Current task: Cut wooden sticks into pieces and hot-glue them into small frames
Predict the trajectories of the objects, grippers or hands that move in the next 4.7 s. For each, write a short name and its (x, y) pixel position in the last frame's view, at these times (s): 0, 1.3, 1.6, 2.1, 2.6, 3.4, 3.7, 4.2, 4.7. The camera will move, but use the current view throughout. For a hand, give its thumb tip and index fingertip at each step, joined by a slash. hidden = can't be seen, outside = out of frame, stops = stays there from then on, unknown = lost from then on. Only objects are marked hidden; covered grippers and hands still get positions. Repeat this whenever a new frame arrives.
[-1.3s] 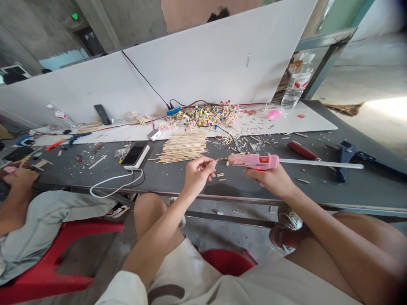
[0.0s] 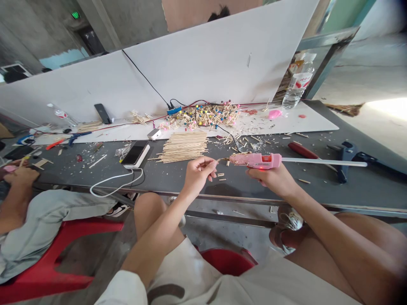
pink hot glue gun: (258, 161) (259, 160) (259, 161) (259, 160) (272, 148) (278, 128) (265, 133) (265, 137) (265, 137)
right hand: (249, 172)/(254, 174) (248, 172)/(257, 174) (248, 172)/(259, 175) (249, 173)/(257, 174) (256, 152)/(259, 154) (271, 138)/(268, 137) (263, 134)/(260, 135) (242, 162)/(234, 160) (225, 175)/(220, 179)

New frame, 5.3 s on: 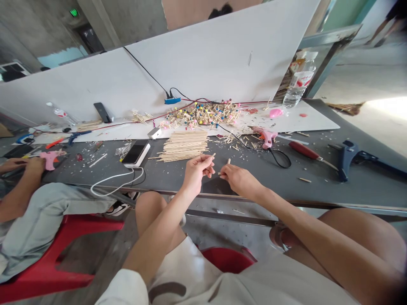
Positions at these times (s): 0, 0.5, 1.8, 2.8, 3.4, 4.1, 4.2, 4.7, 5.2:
short wooden stick piece: (214, 156) (216, 157) (226, 160) (227, 163) stops
short wooden stick piece: (226, 171) (230, 163) stops
left hand: (215, 158)/(214, 160) (218, 159)/(218, 162) (226, 164)/(226, 165) (228, 166)/(227, 166) stops
right hand: (224, 174)/(222, 177) (232, 164)/(231, 165) stops

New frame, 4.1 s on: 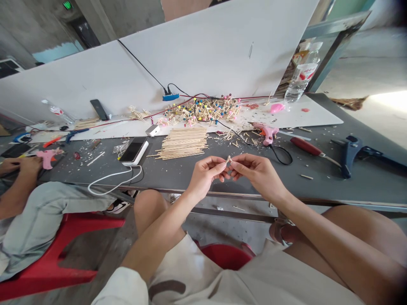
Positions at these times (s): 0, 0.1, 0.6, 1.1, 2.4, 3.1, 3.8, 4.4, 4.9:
short wooden stick piece: (227, 161) (227, 161) (227, 162) (228, 161) (228, 165) (229, 167) stops
left hand: (228, 165)/(226, 165) (228, 165)/(226, 165) (228, 165)/(226, 165) (228, 165)/(226, 166) (228, 165)/(225, 171) (229, 167)/(225, 173) (229, 167)/(225, 174) stops
right hand: (232, 163)/(229, 164) (232, 163)/(229, 164) (231, 164)/(228, 165) (231, 165)/(229, 165) (233, 164)/(233, 171) (233, 166)/(233, 172) (233, 167)/(234, 174) stops

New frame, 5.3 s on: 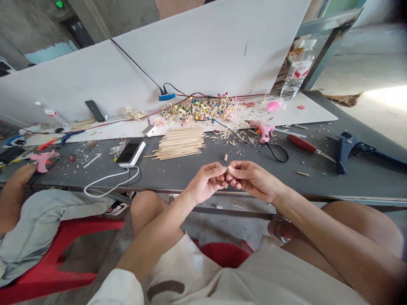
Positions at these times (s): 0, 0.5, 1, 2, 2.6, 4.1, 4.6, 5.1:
left hand: (226, 169)/(221, 177) (226, 170)/(221, 177) (226, 170)/(221, 177) (227, 170)/(221, 178) (226, 171)/(221, 178) (226, 167)/(222, 176) (227, 169)/(228, 169) (225, 168)/(224, 169)
right hand: (228, 170)/(229, 175) (228, 170)/(229, 175) (228, 170)/(230, 175) (229, 172)/(230, 176) (228, 173)/(232, 177) (230, 167)/(232, 174) (234, 165)/(236, 167) (232, 167)/(231, 170)

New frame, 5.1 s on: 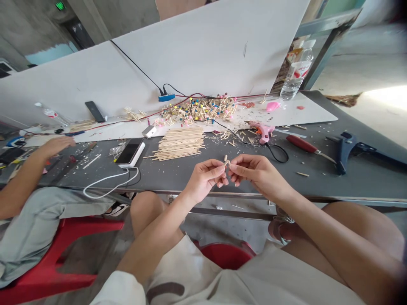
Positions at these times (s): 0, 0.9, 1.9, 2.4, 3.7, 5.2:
short wooden stick piece: (226, 164) (229, 160) (236, 162) (232, 168) (240, 165) (238, 174)
short wooden stick piece: (230, 164) (233, 159) (241, 160) (236, 166) (244, 163) (241, 173)
left hand: (225, 169)/(224, 170) (212, 156)/(213, 160) (208, 157)/(206, 164) (221, 166)/(225, 163) (190, 144)/(193, 150) (222, 173)/(229, 173)
right hand: (231, 168)/(230, 170) (234, 163)/(235, 167) (241, 164)/(243, 167) (236, 168)/(237, 172) (247, 165)/(249, 170) (244, 174)/(245, 177)

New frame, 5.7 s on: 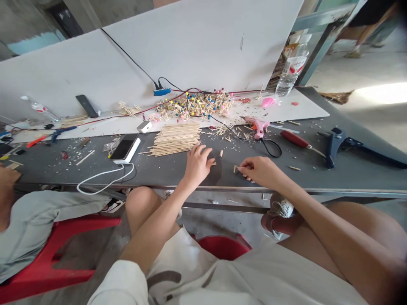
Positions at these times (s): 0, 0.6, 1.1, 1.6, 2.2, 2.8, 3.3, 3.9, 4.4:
short wooden stick piece: (235, 169) (232, 171) (224, 175) stops
short wooden stick piece: (237, 168) (234, 169) (227, 174) stops
left hand: (212, 159)/(213, 151) (199, 160)/(207, 149) (218, 171)/(220, 174) (222, 177)/(224, 177) (222, 175)/(227, 176) stops
right hand: (241, 169)/(242, 173) (238, 170)/(238, 175) (230, 174)/(231, 177) (233, 177)/(228, 177) (232, 176)/(226, 175) stops

